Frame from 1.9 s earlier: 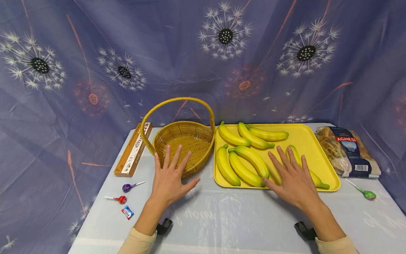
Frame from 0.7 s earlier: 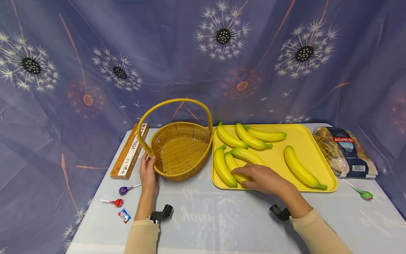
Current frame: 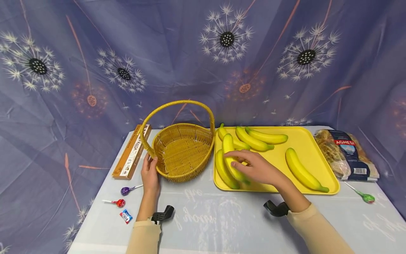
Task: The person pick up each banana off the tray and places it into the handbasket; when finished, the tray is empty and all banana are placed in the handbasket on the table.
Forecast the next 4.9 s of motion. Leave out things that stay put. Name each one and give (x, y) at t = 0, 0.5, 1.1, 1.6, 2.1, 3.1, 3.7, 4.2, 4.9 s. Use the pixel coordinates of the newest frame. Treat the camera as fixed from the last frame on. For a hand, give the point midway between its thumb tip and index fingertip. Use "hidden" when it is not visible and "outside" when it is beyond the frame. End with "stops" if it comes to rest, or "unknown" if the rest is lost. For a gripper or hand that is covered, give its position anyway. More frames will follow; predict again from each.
yellow banana: (231, 159) (202, 150) (179, 142) (181, 135) (181, 136) stops
right hand: (230, 161) (202, 145) (175, 135) (175, 132) (175, 142) (175, 151) (175, 148) (206, 159) (222, 172)

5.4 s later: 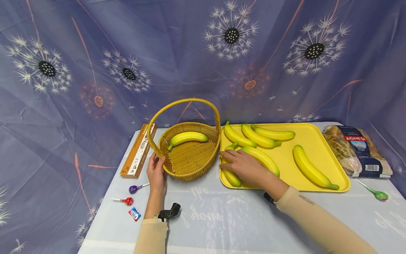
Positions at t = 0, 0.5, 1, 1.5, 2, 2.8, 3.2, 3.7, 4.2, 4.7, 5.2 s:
yellow banana: (227, 169) (227, 168) (214, 157) (191, 145) (178, 142) (181, 145) (183, 145) (183, 145) (187, 146) stops
right hand: (228, 170) (226, 164) (215, 153) (196, 142) (182, 139) (184, 144) (188, 144) (188, 143) (186, 142) (216, 149) (253, 160)

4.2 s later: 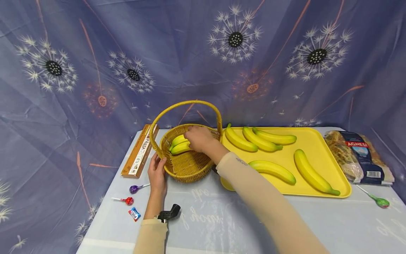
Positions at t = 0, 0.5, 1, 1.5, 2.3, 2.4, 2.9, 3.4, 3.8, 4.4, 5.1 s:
yellow banana: (270, 167) (270, 167) (270, 167) (266, 168) (252, 163) (247, 160) (210, 148) (191, 148) (188, 154) (190, 159) (191, 158)
left hand: (161, 154) (161, 155) (161, 155) (160, 155) (162, 157) (163, 158) (164, 161) stops
right hand: (187, 143) (218, 151) (254, 163) (261, 169) (246, 164) (240, 161) (206, 149) (187, 146) (185, 154) (190, 159) (190, 159)

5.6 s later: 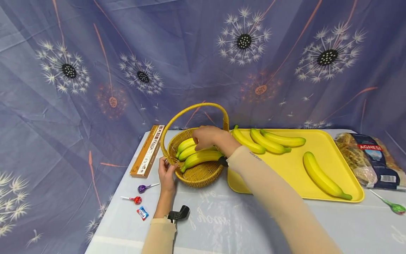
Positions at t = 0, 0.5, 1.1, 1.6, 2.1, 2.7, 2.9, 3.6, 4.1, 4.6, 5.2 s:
yellow banana: (246, 144) (246, 144) (246, 144) (247, 143) (249, 148) (221, 150) (209, 151) (194, 160) (194, 166) (193, 171) (194, 171)
right hand: (197, 148) (225, 139) (244, 140) (246, 142) (251, 150) (224, 154) (210, 154) (196, 163) (195, 168) (196, 172) (200, 166)

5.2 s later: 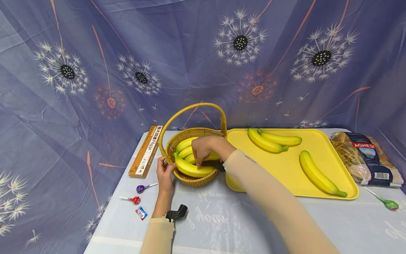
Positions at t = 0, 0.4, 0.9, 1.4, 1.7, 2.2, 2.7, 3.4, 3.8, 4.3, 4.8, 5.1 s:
yellow banana: (265, 144) (265, 144) (265, 144) (264, 144) (258, 147) (247, 149) (223, 153) (191, 149) (188, 154) stops
right hand: (199, 165) (208, 151) (242, 138) (258, 139) (254, 143) (239, 140) (213, 141) (184, 137) (181, 142) (181, 143) (184, 143) (196, 141)

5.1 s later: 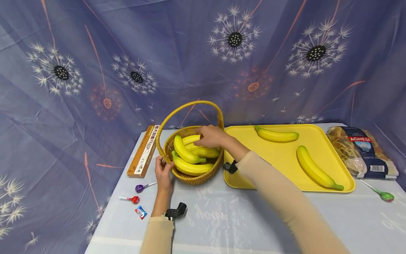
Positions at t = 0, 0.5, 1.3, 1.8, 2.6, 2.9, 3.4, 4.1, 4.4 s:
yellow banana: (277, 136) (277, 136) (274, 137) (261, 144) (217, 150) (201, 147) (196, 147) (195, 151) (195, 152)
right hand: (193, 139) (235, 133) (274, 135) (257, 143) (209, 141) (193, 137) (188, 137) stops

